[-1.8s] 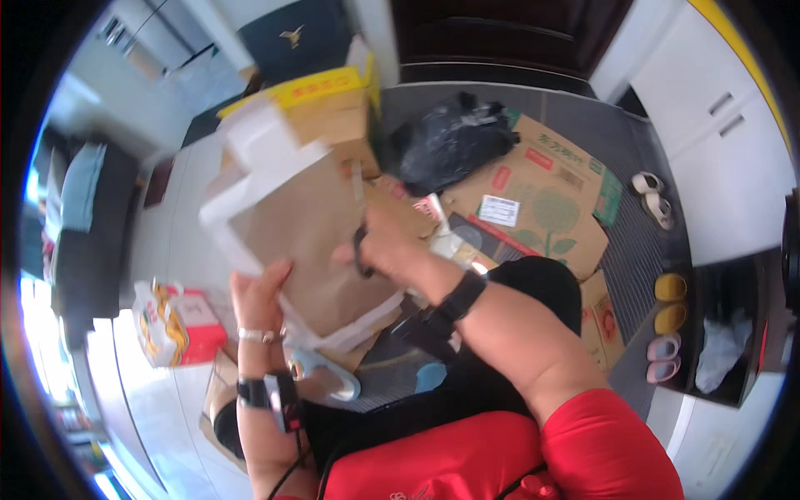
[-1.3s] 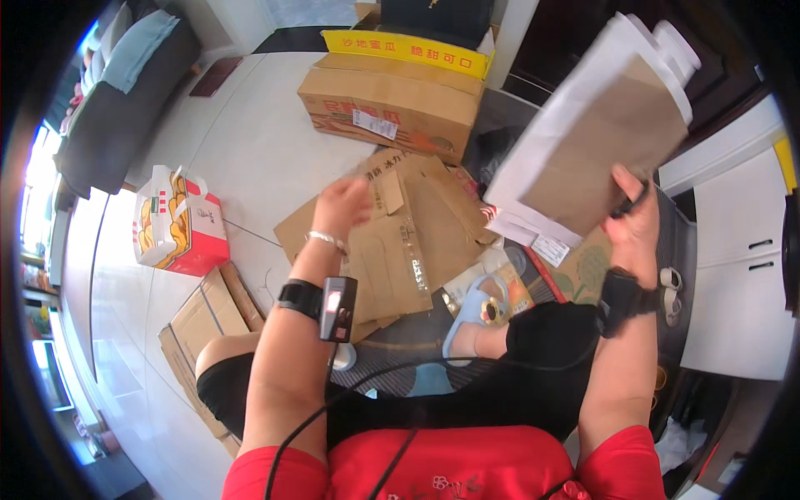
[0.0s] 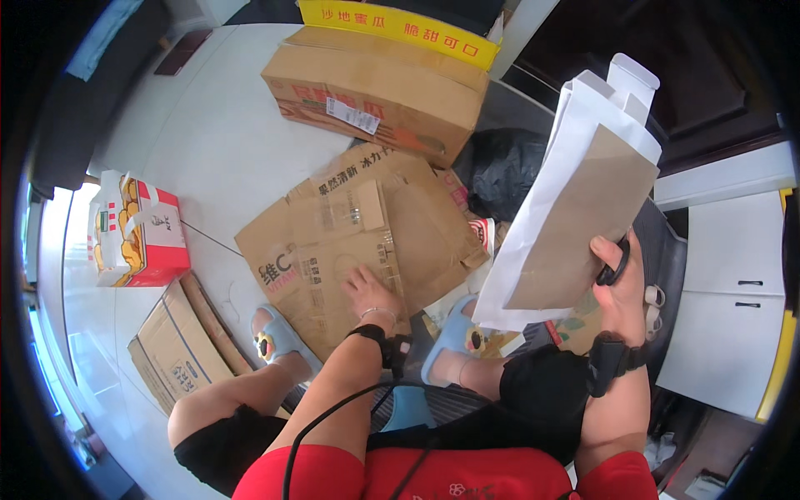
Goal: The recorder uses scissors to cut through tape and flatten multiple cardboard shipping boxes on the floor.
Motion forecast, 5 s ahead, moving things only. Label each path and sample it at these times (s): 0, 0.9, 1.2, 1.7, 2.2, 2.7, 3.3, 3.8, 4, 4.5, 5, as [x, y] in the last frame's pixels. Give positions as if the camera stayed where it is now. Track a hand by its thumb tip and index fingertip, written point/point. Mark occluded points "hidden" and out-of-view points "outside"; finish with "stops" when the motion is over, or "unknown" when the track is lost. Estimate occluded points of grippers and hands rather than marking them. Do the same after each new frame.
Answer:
black-handled scissors: [619, 254] [608, 258] [544, 275] [441, 298] [436, 294] [436, 298] [430, 289] [420, 298] [421, 299] [490, 288] [490, 285]
stack of flattened white cartons and brown card: [572, 206] [557, 210] [480, 262] [407, 325] [409, 311] [409, 316] [411, 304] [414, 325] [414, 320] [447, 286] [448, 265]
small flattened brown box with bottle outline: [350, 265] [342, 269] [329, 262] [322, 270] [344, 297] [344, 293] [357, 306] [373, 301] [376, 294] [342, 291] [331, 290]
left hand: [396, 290]/[361, 262] [387, 290]/[364, 269] [350, 289]/[343, 278] [334, 306]/[334, 299] [365, 323]/[366, 306] [367, 320]/[366, 308] [386, 326]/[379, 310] [388, 331]/[394, 316] [384, 322]/[391, 311] [366, 301]/[354, 279] [422, 358]/[422, 343]
right hand: [603, 238]/[604, 200] [586, 245]/[586, 202] [519, 276]/[512, 243] [434, 316]/[439, 299] [431, 296]/[439, 297] [436, 301]/[443, 302] [430, 296]/[435, 295] [415, 304]/[421, 293] [423, 303]/[431, 294] [471, 287]/[467, 285] [471, 272]/[459, 260]

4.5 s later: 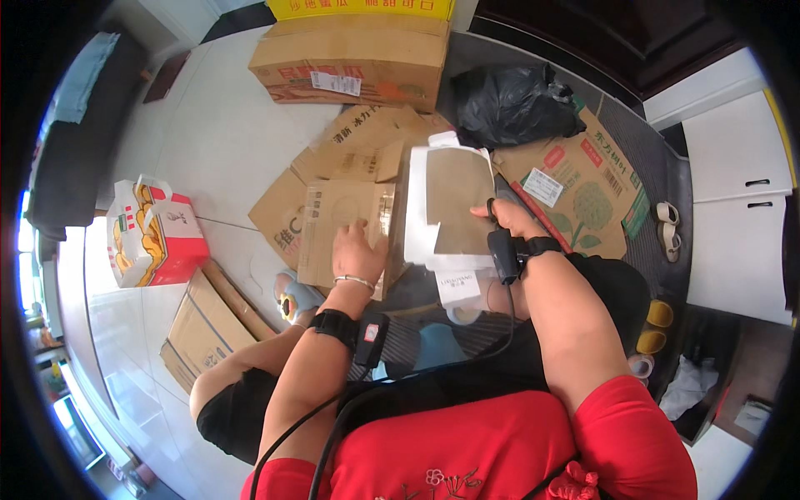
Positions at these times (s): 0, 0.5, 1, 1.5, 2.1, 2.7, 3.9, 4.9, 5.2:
black-handled scissors: [491, 205] [487, 195] [476, 203] [478, 204] [486, 190] [479, 187] [456, 213] [451, 238] [448, 243]
stack of flattened white cartons and brown card: [450, 210] [441, 179] [433, 187] [444, 163] [445, 162] [435, 167] [415, 202] [417, 219] [413, 213]
left hand: [374, 235]/[360, 216] [433, 271]/[432, 260] [414, 248]/[415, 239] [418, 232]/[407, 223] [415, 227]/[406, 221] [372, 214]/[397, 200] [392, 237]/[390, 245] [402, 256]/[400, 253] [396, 247]/[393, 246]
right hand: [472, 205]/[470, 208] [465, 183]/[453, 178] [453, 193]/[441, 187] [459, 181]/[447, 172] [464, 175]/[452, 161] [453, 178]/[448, 159] [433, 212]/[439, 199] [432, 235]/[438, 228] [427, 239]/[424, 230]

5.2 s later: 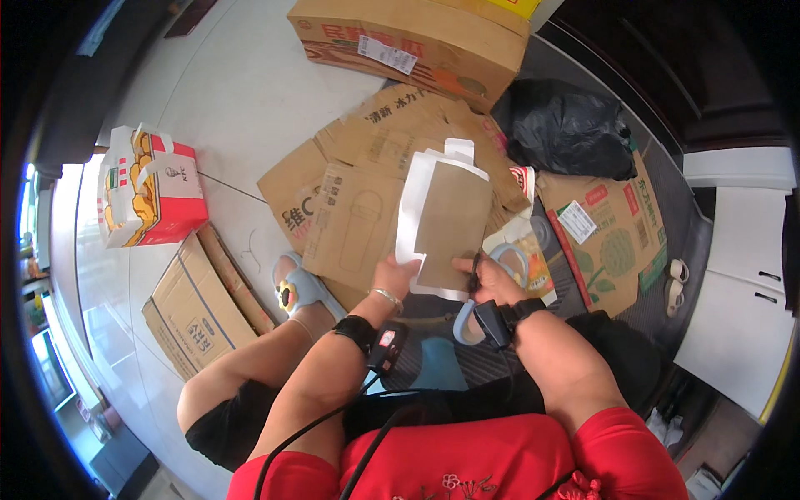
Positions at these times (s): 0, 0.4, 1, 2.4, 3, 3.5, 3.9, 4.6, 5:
black-handled scissors: [476, 265] [484, 267] [486, 261] [496, 255] [501, 252] [503, 249] [487, 257] [501, 260] [513, 268]
stack of flattened white cartons and brown card: [445, 222] [450, 222] [455, 221] [467, 208] [460, 205] [449, 209] [444, 211] [465, 210] [475, 220]
left hand: [419, 256]/[414, 252] [418, 259]/[419, 253] [433, 261]/[435, 258] [479, 287]/[483, 265] [434, 246]/[414, 229] [422, 246]/[422, 235] [418, 248]/[411, 236] [428, 240]/[413, 213] [407, 273]/[376, 230]
right hand: [455, 257]/[453, 245] [462, 261]/[459, 241] [470, 253]/[468, 237] [475, 238]/[474, 215] [481, 246]/[481, 214] [480, 246]/[477, 210] [460, 264]/[466, 210] [478, 261]/[487, 223] [492, 268]/[496, 233]

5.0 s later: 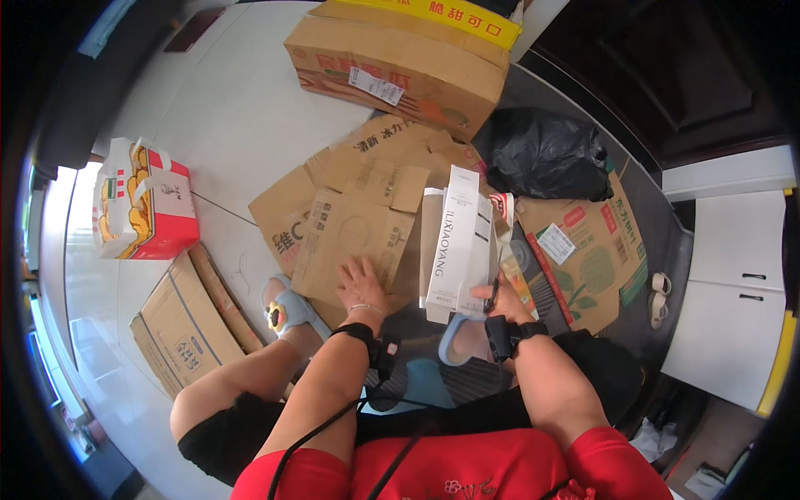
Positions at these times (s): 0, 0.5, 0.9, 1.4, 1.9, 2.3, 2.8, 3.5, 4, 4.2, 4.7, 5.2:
black-handled scissors: [494, 289] [492, 290] [470, 292] [446, 270] [429, 276] [427, 279] [451, 266] [481, 251] [483, 252] [469, 247] [463, 250] [498, 233]
stack of flattened white cartons and brown card: [458, 245] [450, 248] [429, 274] [424, 258] [422, 242] [425, 233] hidden hidden hidden hidden hidden hidden
small flattened brown box with bottle outline: [354, 245] [354, 245] [350, 241] [364, 256] [383, 259] [390, 249] [398, 257] [401, 257] [359, 208] [279, 166] [226, 207] [234, 188]
plain flat brown cardboard sheet: [428, 169] [428, 169] [428, 169] [428, 169] [428, 169] [428, 169] [428, 169] [491, 187] [458, 203] [429, 206] [374, 194] [374, 194]
left hand: [393, 296]/[363, 255] [371, 274]/[364, 260] [365, 264]/[363, 258] [386, 280]/[378, 270] [404, 288]/[400, 282] [413, 295]/[409, 287] [400, 286]/[388, 268] [365, 273]/[361, 266] [302, 224]/[298, 207] [216, 198]/[212, 178] [172, 248]/[162, 228] [164, 234]/[159, 217]
right hand: [474, 290]/[477, 256] [471, 293]/[471, 258] [453, 303]/[457, 267] [437, 277]/[450, 252] [431, 275]/[442, 250] [427, 275]/[436, 252] [450, 276]/[451, 264] [473, 239]/[479, 241] [479, 229]/[472, 235] [453, 238]/[455, 238] [455, 241]/[461, 241] [494, 227]/[509, 226]

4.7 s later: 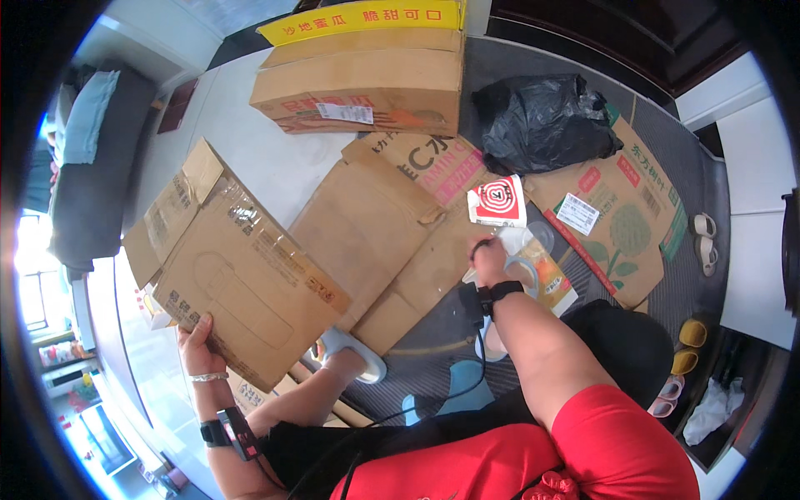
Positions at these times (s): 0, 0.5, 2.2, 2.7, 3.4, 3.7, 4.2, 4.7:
black-handled scissors: [481, 245] [515, 218] [504, 184] [455, 264] [441, 224] [426, 254] [460, 260] [436, 264]
small flattened brown box with bottle outline: [231, 275] [233, 257] [245, 308] [357, 272] [368, 315] stops
red and white KFC paper cup: [498, 201] [494, 198] [443, 164] [415, 215] [471, 193] [416, 230] [350, 292] [350, 271]
white Pepsi paper cup: hidden hidden [443, 208] [401, 265] [386, 233] [358, 272] [352, 281] [344, 267]
left hand: [203, 314]/[193, 299] [192, 306]/[186, 292] [237, 285]/[226, 274] [338, 279]/[327, 273] [328, 273]/[318, 258] [347, 283]/[356, 248] [336, 267]/[331, 244] [347, 267]/[337, 232]
right hand: [471, 238]/[478, 236] [509, 213]/[525, 207] [480, 192]/[487, 185] [439, 237]/[442, 239] [437, 219]/[444, 213] [410, 240]/[411, 241] [419, 265]/[420, 249] [405, 253]/[411, 252]

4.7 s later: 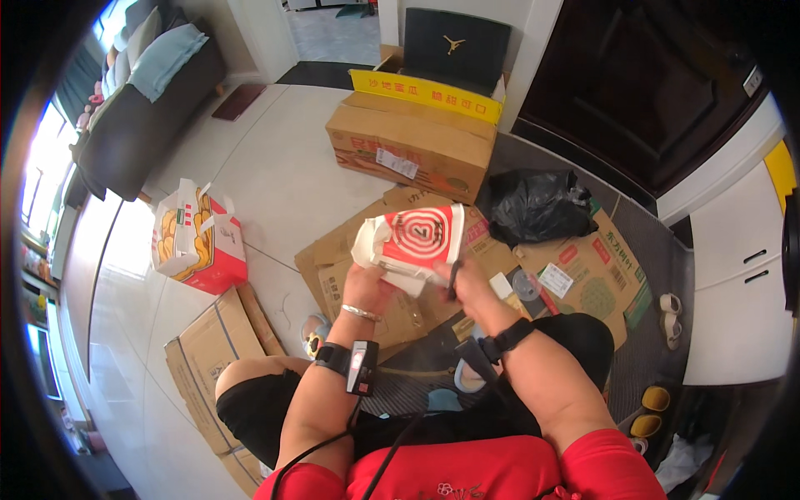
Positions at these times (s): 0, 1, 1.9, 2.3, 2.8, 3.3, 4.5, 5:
black-handled scissors: [454, 271] [460, 266] [471, 242] [458, 253] [455, 260] [439, 279] [450, 260] [507, 246]
red and white KFC paper cup: [419, 235] [432, 306] [442, 282] [440, 294] [434, 284] [429, 302] [428, 306] [469, 264]
white Pepsi paper cup: [385, 260] [359, 235] [373, 248] [404, 275] [415, 278] hidden [421, 264] [471, 219]
left hand: [389, 259]/[387, 234] [341, 236]/[339, 222] [352, 242]/[354, 226] [380, 260]/[388, 252] [391, 285]/[392, 278] [401, 306]/[406, 299] [417, 293]/[406, 259] [398, 281]/[368, 278]
right hand: [436, 257]/[436, 261] [462, 274]/[450, 265] [465, 256]/[459, 244] [459, 258]/[447, 249] [442, 270]/[446, 256] [429, 292]/[433, 279] [431, 276]/[435, 256] [482, 244]/[485, 229]

